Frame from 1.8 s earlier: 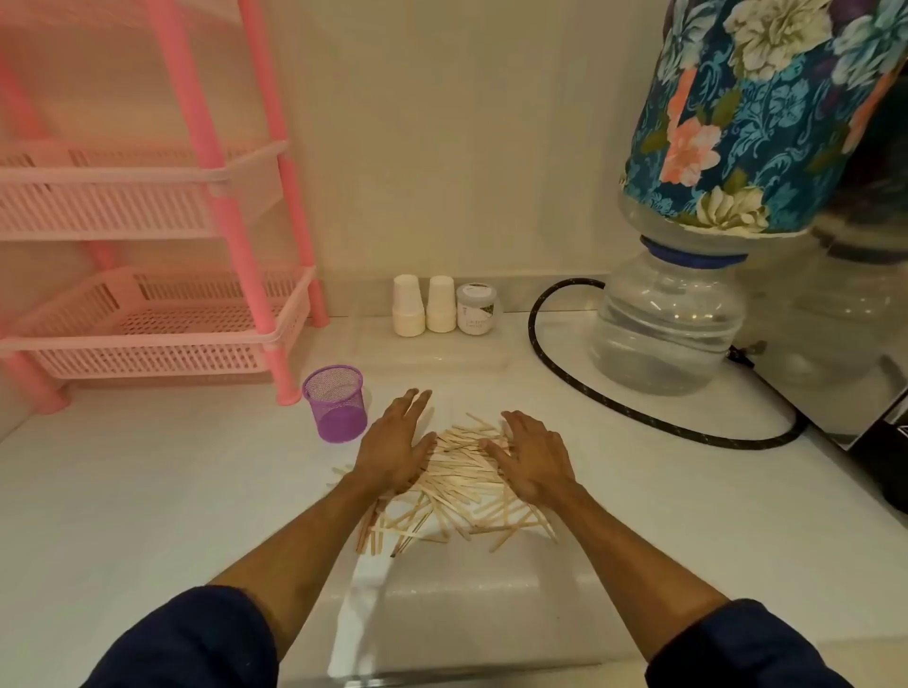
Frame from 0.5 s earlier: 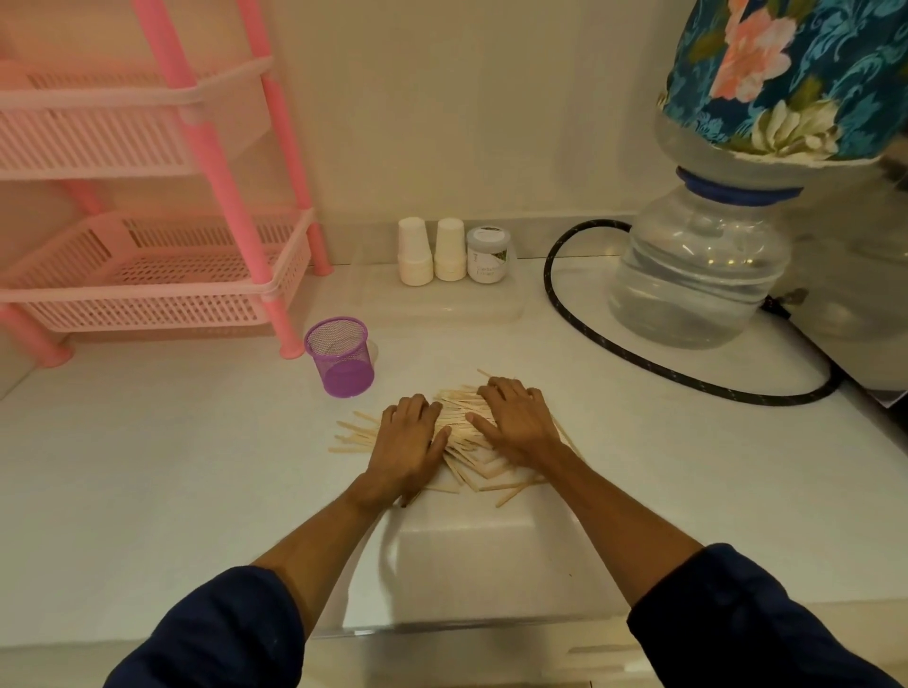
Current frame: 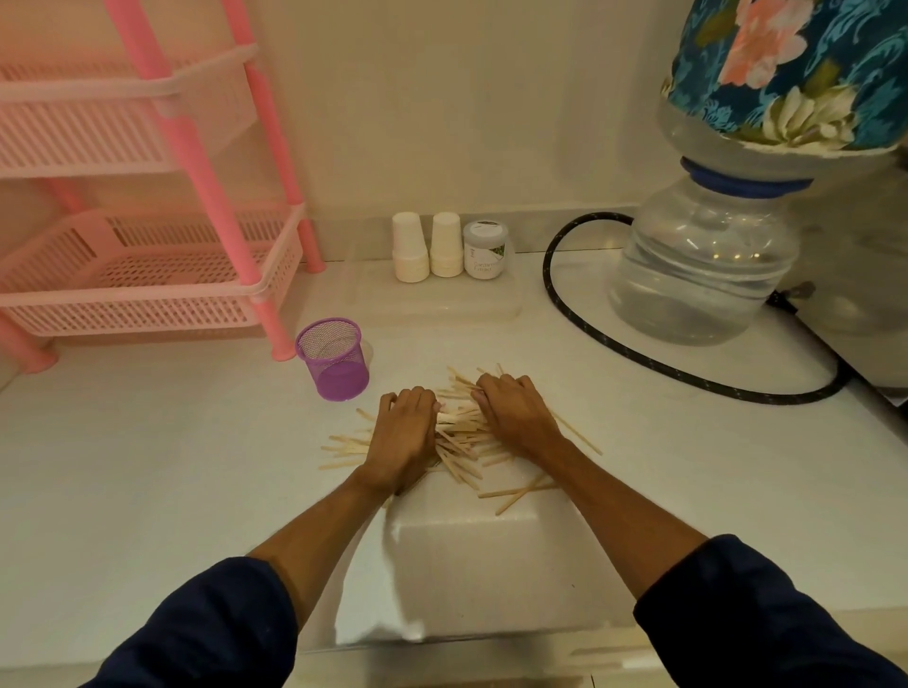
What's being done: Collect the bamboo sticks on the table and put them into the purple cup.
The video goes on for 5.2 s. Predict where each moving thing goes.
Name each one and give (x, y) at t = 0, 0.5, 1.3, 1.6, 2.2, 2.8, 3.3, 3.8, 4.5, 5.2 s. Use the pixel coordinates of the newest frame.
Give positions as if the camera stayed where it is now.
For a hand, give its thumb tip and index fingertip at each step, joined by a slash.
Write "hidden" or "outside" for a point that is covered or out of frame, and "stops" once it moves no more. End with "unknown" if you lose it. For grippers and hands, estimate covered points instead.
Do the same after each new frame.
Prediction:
bunch of bamboo sticks: hidden hidden (438, 397) (432, 376) (431, 360) (419, 340) (415, 334) (386, 327) (291, 282) (322, 341)
bunch of bamboo sticks: hidden (478, 381) (490, 382) (499, 363) (514, 393) (511, 346) (503, 331) (479, 304) (364, 250) (340, 332)
left hand: (431, 402)/(430, 416) (476, 430)/(438, 416) (448, 399)/(456, 389) (434, 382)/(438, 384) (479, 378)/(439, 370) (438, 329)/(433, 363) (444, 321)/(426, 351) (388, 278)/(410, 318) (287, 225)/(308, 252) (297, 278)/(324, 303)
right hand: (479, 391)/(486, 394) (473, 368)/(478, 369) (481, 363)/(496, 374) (497, 337)/(515, 375) (475, 353)/(480, 381) (486, 320)/(503, 356) (484, 304)/(494, 337) (466, 265)/(471, 296) (351, 208)/(350, 246) (337, 276)/(336, 306)

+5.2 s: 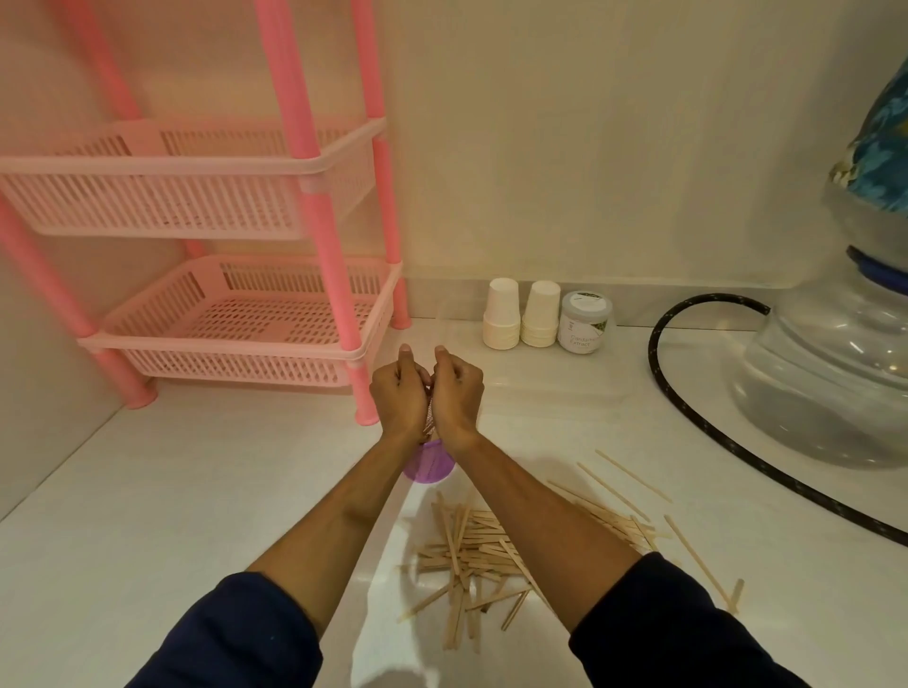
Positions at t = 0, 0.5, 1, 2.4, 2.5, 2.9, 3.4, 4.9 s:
bunch of bamboo sticks: hidden hidden hidden (503, 531) (501, 519) (506, 477) (487, 428) (410, 379)
bunch of bamboo sticks: hidden hidden hidden (578, 524) (578, 516) (608, 481) (626, 454) (452, 379)
left hand: (402, 350)/(427, 381) (402, 352)/(434, 379) (428, 366)/(414, 352) (496, 538)/(505, 531) (495, 534)/(502, 526) (512, 479)/(508, 488) (509, 403)/(520, 431) (420, 341)/(440, 367)
right hand: (442, 352)/(440, 386) (460, 334)/(444, 372) (492, 357)/(484, 380) (581, 516)/(575, 514) (592, 514)/(578, 507) (605, 475)/(610, 497) (597, 400)/(621, 451) (452, 342)/(436, 377)

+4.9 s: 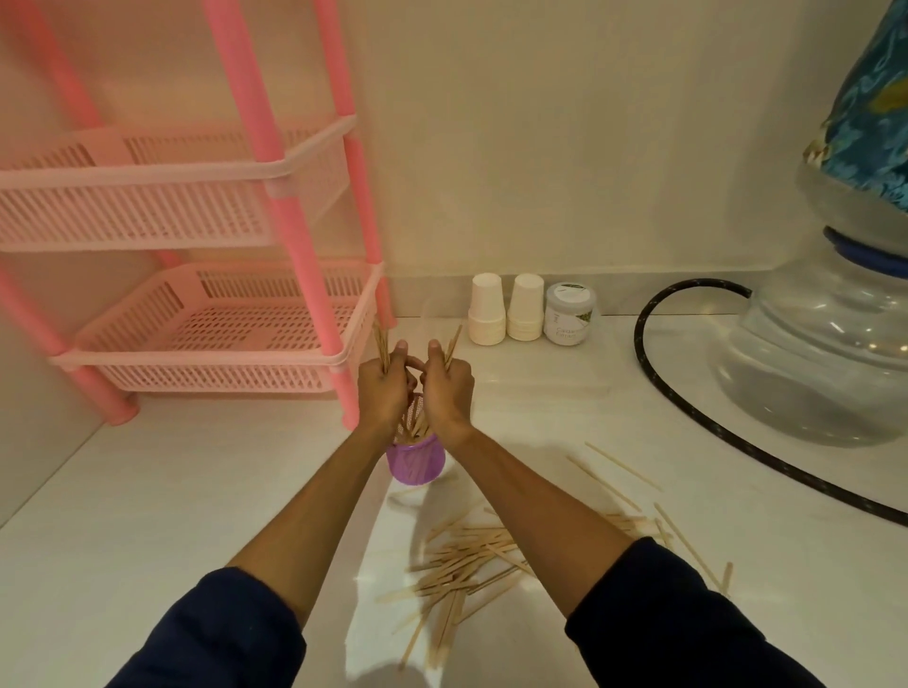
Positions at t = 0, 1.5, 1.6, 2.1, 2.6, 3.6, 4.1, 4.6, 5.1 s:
bunch of bamboo sticks: (393, 383) (400, 415) (403, 418) (403, 418) hidden hidden hidden hidden hidden
bunch of bamboo sticks: (436, 380) (427, 419) (427, 422) hidden hidden hidden hidden hidden hidden
bunch of bamboo sticks: hidden hidden hidden hidden (463, 557) (472, 540) (468, 540) (476, 495) (455, 440)
bunch of bamboo sticks: hidden hidden hidden hidden (559, 535) (562, 534) (556, 537) (586, 501) (603, 437)
left hand: (401, 343)/(423, 368) (395, 355)/(407, 374) (394, 355)/(399, 356) (470, 437)/(462, 421) (512, 587)/(471, 512) (476, 539)/(484, 533) (489, 542)/(492, 535) (484, 512)/(481, 511) (485, 416)/(462, 455)
right hand: (435, 343)/(419, 379) (429, 376)/(432, 371) (441, 374)/(442, 368) (508, 436)/(507, 423) (536, 559)/(539, 506) (551, 531)/(545, 519) (544, 537)/(543, 527) (582, 494)/(577, 497) (569, 424)/(613, 460)

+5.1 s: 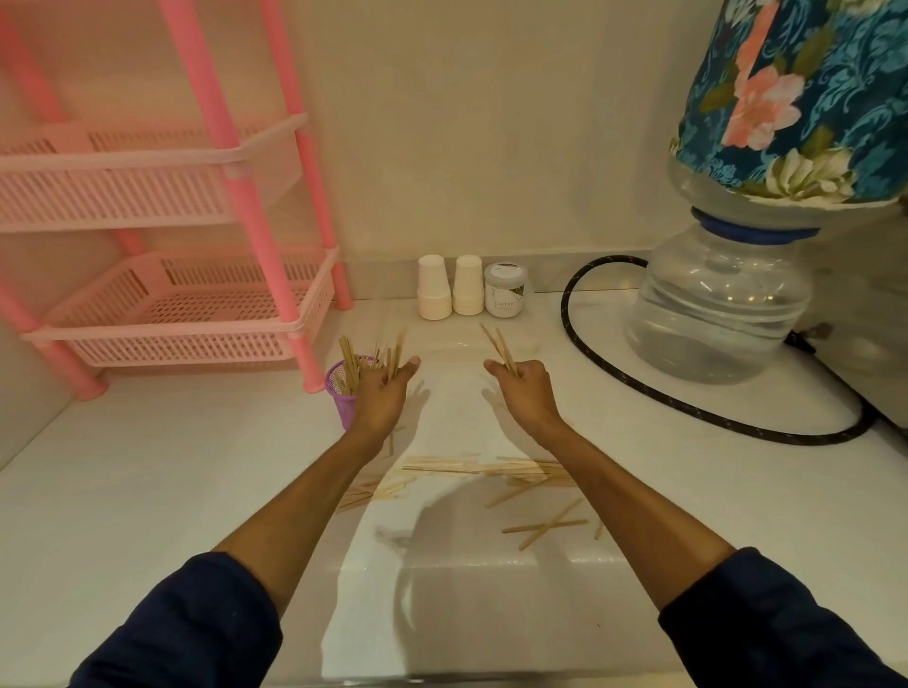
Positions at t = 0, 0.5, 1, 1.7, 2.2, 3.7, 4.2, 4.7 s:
bunch of bamboo sticks: (392, 377) (338, 324) (332, 331) (349, 371) (357, 377) hidden hidden hidden
bunch of bamboo sticks: (512, 370) (468, 332) (392, 313) (368, 364) (376, 361) hidden hidden hidden
left hand: (417, 358)/(399, 390) (343, 275)/(336, 307) (337, 294)/(340, 325) (328, 308)/(358, 338) (356, 345)/(365, 353) (373, 452)/(366, 456) (436, 475)/(418, 441) (450, 469)/(449, 469)
right hand: (487, 363)/(519, 386) (456, 287)/(473, 309) (389, 271)/(385, 302) (376, 304)/(360, 333) (391, 299)/(382, 318) (521, 429)/(518, 419) (505, 480)/(507, 442) (514, 461)/(515, 459)

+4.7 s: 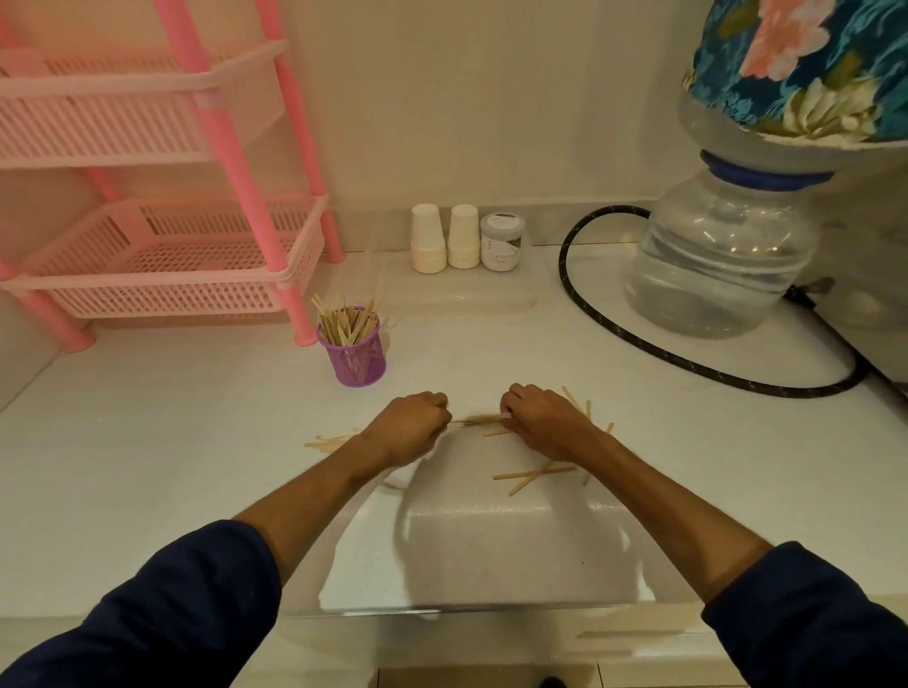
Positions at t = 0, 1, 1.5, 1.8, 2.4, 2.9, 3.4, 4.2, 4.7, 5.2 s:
bunch of bamboo sticks: (433, 423) (422, 358) (367, 296) (327, 275) (329, 291) (345, 325) hidden hidden hidden hidden
bunch of bamboo sticks: (505, 418) (521, 349) (519, 299) (461, 275) (373, 280) (363, 317) (366, 312) hidden hidden hidden
bunch of bamboo sticks: (343, 444) (343, 444) (343, 444) (343, 444) (343, 444) (343, 444) (343, 444) (365, 442) (374, 447) (381, 448)
left hand: (443, 421)/(442, 421) (417, 356)/(432, 366) (383, 271)/(379, 306) (325, 228)/(348, 258) (325, 253)/(351, 262) (337, 280)/(353, 287) (345, 287)/(340, 269) (369, 456)/(353, 423) (388, 456)/(395, 436) (389, 444)/(392, 449)
right hand: (507, 413)/(508, 411) (525, 349)/(527, 363) (497, 262)/(513, 295) (458, 219)/(462, 252) (372, 238)/(349, 270) (372, 254)/(349, 281) (387, 265)/(383, 266) (514, 398)/(518, 372) (527, 466)/(524, 421) (522, 458)/(525, 456)

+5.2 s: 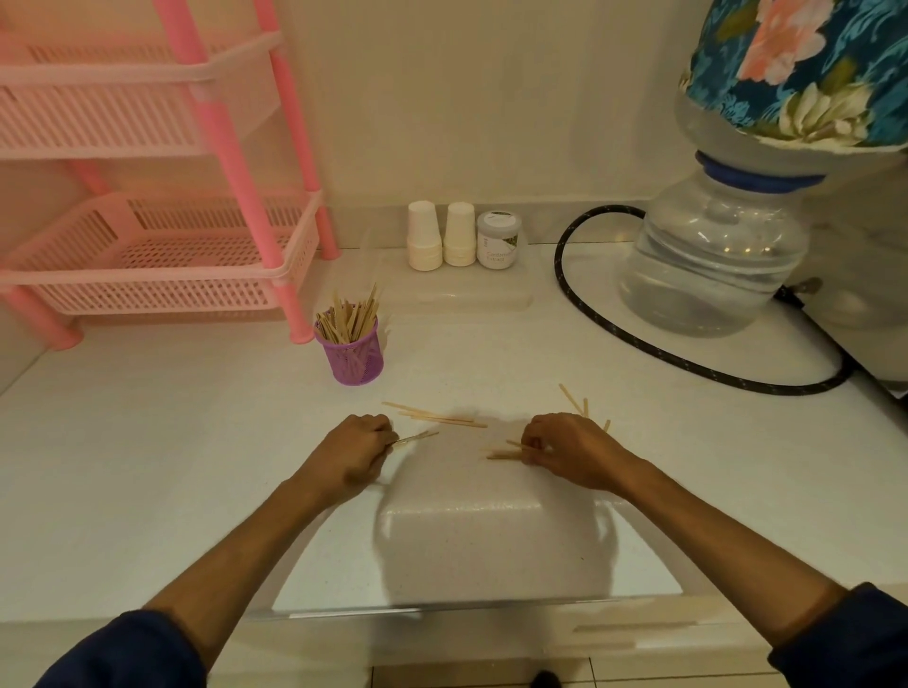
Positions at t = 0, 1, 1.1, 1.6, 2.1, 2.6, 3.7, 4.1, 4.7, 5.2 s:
bunch of bamboo sticks: (380, 447) (386, 418) (383, 398) (366, 352) (312, 278) (329, 304) hidden hidden hidden hidden
bunch of bamboo sticks: (529, 452) (516, 411) (516, 398) (501, 350) (387, 279) (362, 287) hidden hidden hidden hidden
few bamboo sticks: (436, 416) (436, 416) (436, 416) (436, 416) (436, 416) (436, 416) (436, 416) (444, 420) (451, 428) (453, 428)
left hand: (388, 443)/(391, 447) (390, 416)/(396, 420) (386, 393)/(392, 403) (358, 329)/(362, 326) (311, 225)/(307, 252) (320, 246)/(340, 278) (422, 363)/(424, 352) (441, 417)/(437, 407) (440, 418)/(443, 421) (447, 414)/(451, 418)
right hand: (521, 456)/(524, 453) (525, 413)/(514, 421) (517, 397)/(506, 402) (507, 338)/(502, 348) (400, 246)/(393, 281) (372, 258)/(348, 280) (490, 356)/(501, 345) (566, 406)/(590, 398) (589, 421)/(580, 425) (577, 426)/(588, 434)

